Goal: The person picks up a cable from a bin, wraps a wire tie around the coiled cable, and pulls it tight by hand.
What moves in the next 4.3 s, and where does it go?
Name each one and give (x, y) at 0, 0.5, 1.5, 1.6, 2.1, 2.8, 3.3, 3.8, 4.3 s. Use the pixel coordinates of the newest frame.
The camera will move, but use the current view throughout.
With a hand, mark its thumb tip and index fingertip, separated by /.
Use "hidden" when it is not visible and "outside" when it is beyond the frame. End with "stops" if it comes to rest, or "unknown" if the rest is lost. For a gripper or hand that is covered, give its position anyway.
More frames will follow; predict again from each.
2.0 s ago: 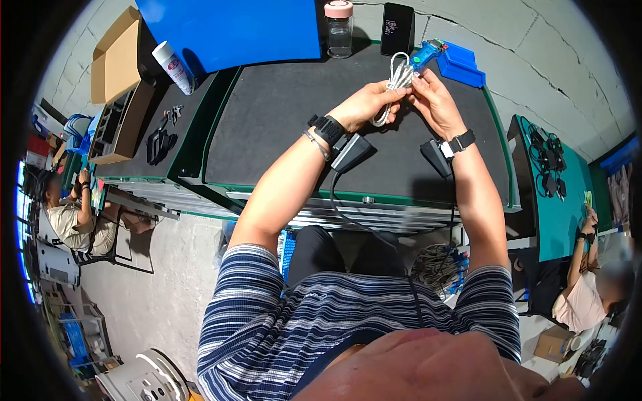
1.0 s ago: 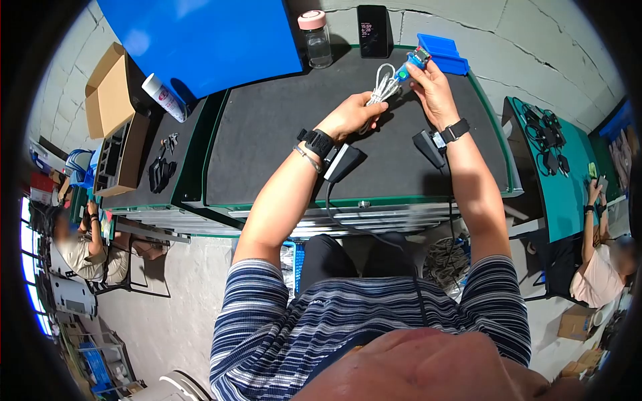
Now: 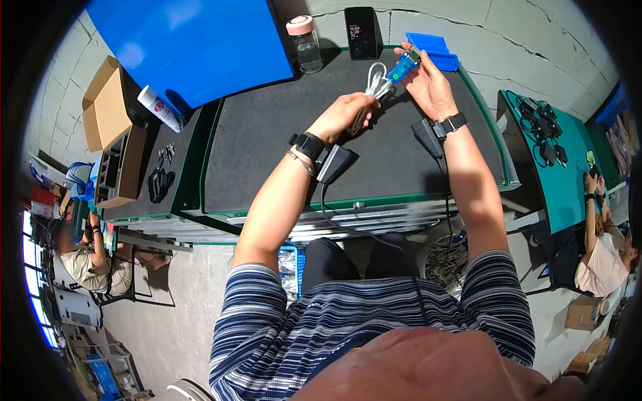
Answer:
left hand: (375, 101)/(378, 110) (379, 108)/(370, 104) (373, 92)/(373, 103) (370, 90)/(375, 104) (385, 110)/(383, 118) (386, 111)/(385, 111) (377, 99)/(380, 103) (372, 96)/(374, 101) (368, 93)/(373, 100)
right hand: (426, 51)/(403, 46) (423, 54)/(401, 58) (423, 52)/(402, 55) (419, 53)/(399, 54) (411, 54)/(388, 53) (398, 62)/(383, 62) (400, 62)/(389, 65) (389, 72)/(384, 71) (389, 70)/(382, 67)

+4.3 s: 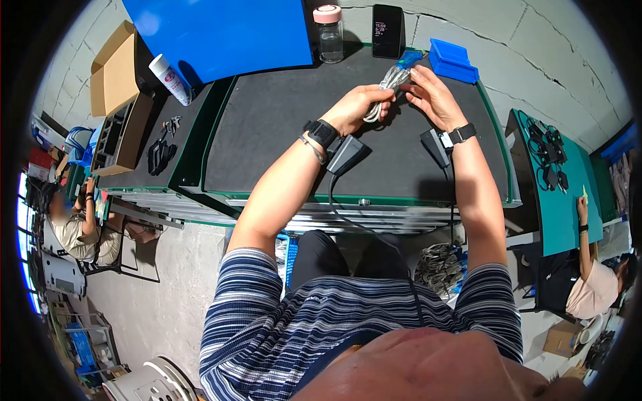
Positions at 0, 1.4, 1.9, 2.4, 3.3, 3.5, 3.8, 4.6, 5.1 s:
coiled grey cable with blue connector: (388, 87) (389, 99) (389, 97) (371, 112) stops
coiled grey cable with blue connector: hidden hidden hidden hidden hidden hidden (449, 290) (528, 238) (399, 74)
left hand: (390, 91)/(394, 99) (403, 109)/(396, 112) (394, 110)/(389, 109) (374, 91)/(372, 75) (342, 83)/(344, 78) (346, 83)/(349, 79) (358, 85)/(362, 81) (369, 88)/(374, 85) (375, 62)/(393, 72)
right hand: (414, 72)/(407, 68) (417, 69)/(405, 77) (445, 69)/(434, 68) (500, 237)/(492, 234) (444, 267)/(444, 271) (452, 276)/(452, 274) (466, 284)/(462, 283) (528, 240)/(528, 225) (403, 78)/(397, 62)

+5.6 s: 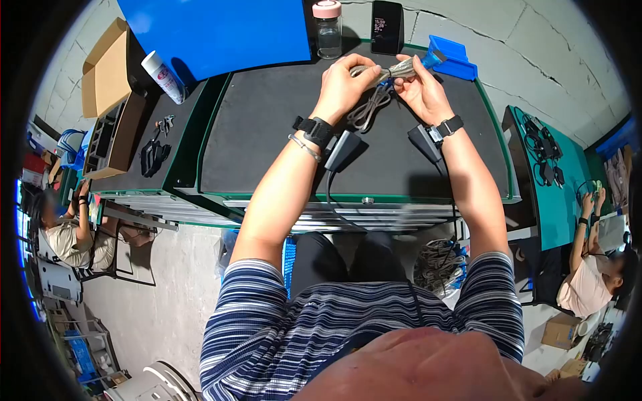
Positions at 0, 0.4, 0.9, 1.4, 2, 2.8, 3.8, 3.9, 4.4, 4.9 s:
coiled grey cable with blue connector: (369, 107) (369, 107) (364, 109) (358, 111) (361, 92) (330, 107) stops
coiled grey cable with blue connector: (386, 73) (389, 84) (394, 80) (404, 115) (390, 107) (384, 102) (376, 98) (380, 96) (374, 95) (373, 85)
left hand: (376, 67)/(371, 67) (388, 76)/(397, 92) (399, 87)/(406, 92) (387, 92)/(383, 81) (356, 80)/(356, 68) (397, 104)/(387, 110) (385, 103)/(373, 99) (387, 101)/(377, 98) (384, 99)/(374, 93) (383, 92)/(371, 88)
right hand: (416, 59)/(396, 57) (413, 59)/(397, 52) (451, 50)/(429, 46) (435, 53)/(423, 56) (433, 58)/(419, 59) (434, 52)/(415, 47) (423, 54)/(410, 48) (427, 52)/(413, 48) (418, 52)/(411, 51) (447, 49)/(431, 44)

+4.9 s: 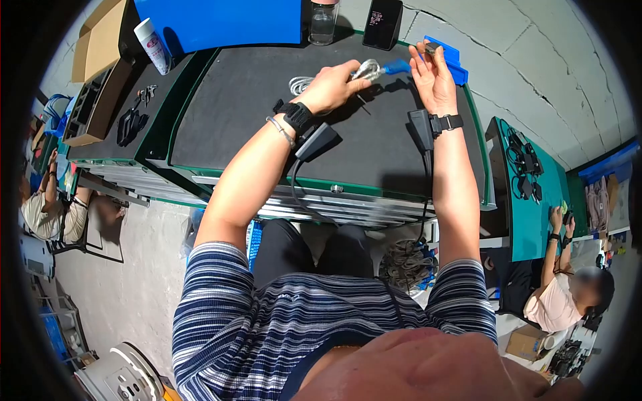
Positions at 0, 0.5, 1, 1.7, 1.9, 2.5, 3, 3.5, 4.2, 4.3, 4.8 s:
right hand: (443, 49)/(427, 43) (439, 46)/(420, 36) (441, 45)/(422, 34) (434, 46)/(416, 34) (430, 47)/(414, 35) (429, 47)/(407, 39) (436, 51)/(413, 50) (431, 54)/(415, 52) (432, 53)/(416, 51) (433, 52)/(417, 52) (441, 52)/(417, 44)

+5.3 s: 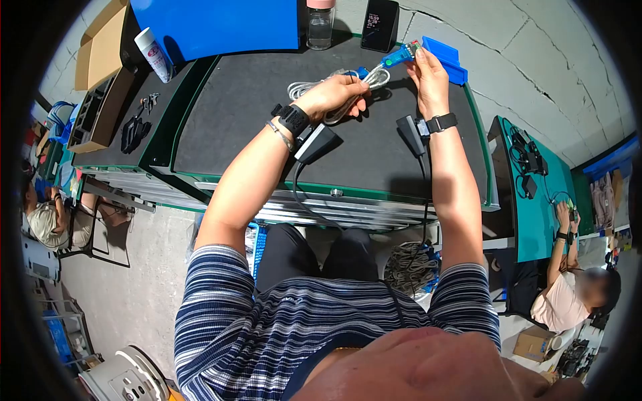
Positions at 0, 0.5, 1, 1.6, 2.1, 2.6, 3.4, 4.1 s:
coiled grey cable with blue connector: (361, 91) (361, 94) (365, 93) (366, 98) (368, 97) (372, 87) (364, 80) (358, 76)
left hand: (367, 85)/(368, 96) (371, 93)/(368, 103) (372, 95)/(368, 104) (373, 105)/(368, 108) (374, 105)/(369, 107) (376, 98)/(372, 98) (374, 92)/(366, 87) (359, 93)/(356, 80)
right hand: (419, 51)/(414, 46) (397, 56)/(412, 41) (397, 55)/(413, 40) (401, 55)/(411, 41) (405, 53)/(413, 42) (404, 54)/(418, 43) (410, 49)/(398, 48) (416, 48)/(400, 45)

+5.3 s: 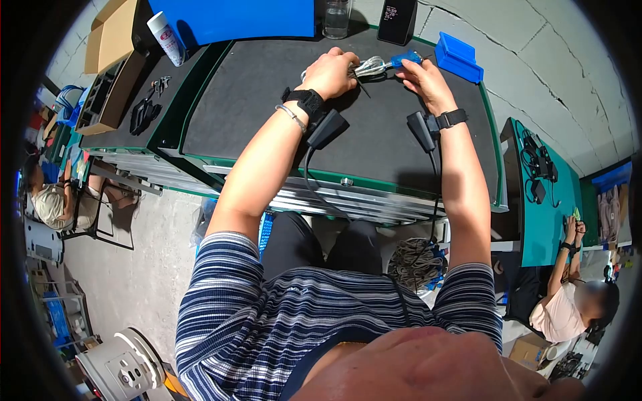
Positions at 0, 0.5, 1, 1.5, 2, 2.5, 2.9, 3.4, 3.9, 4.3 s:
coiled grey cable with blue connector: (306, 75) (341, 85) (360, 80) (373, 89) (380, 90) (386, 99) (381, 98) (382, 102) (368, 65) (374, 74)
coiled grey cable with blue connector: (361, 69) (363, 50) (378, 51) (387, 68) (393, 73) (396, 82) (394, 81) (395, 85) (377, 51) (386, 67)
left hand: (353, 81)/(355, 60) (358, 65)/(355, 56) (377, 54)/(383, 58) (393, 89)/(392, 82) (397, 96)/(397, 86) (399, 101)/(399, 99) (397, 100)/(395, 99) (398, 104)/(396, 102) (375, 77)/(369, 55) (371, 88)/(380, 53)
right hand: (405, 58)/(406, 63) (422, 47)/(418, 47) (428, 43)/(399, 48) (418, 48)/(410, 46) (435, 41)/(399, 42) (423, 46)/(420, 45) (450, 42)/(430, 36) (447, 43)/(430, 40) (438, 43)/(419, 46) (420, 47)/(395, 56)

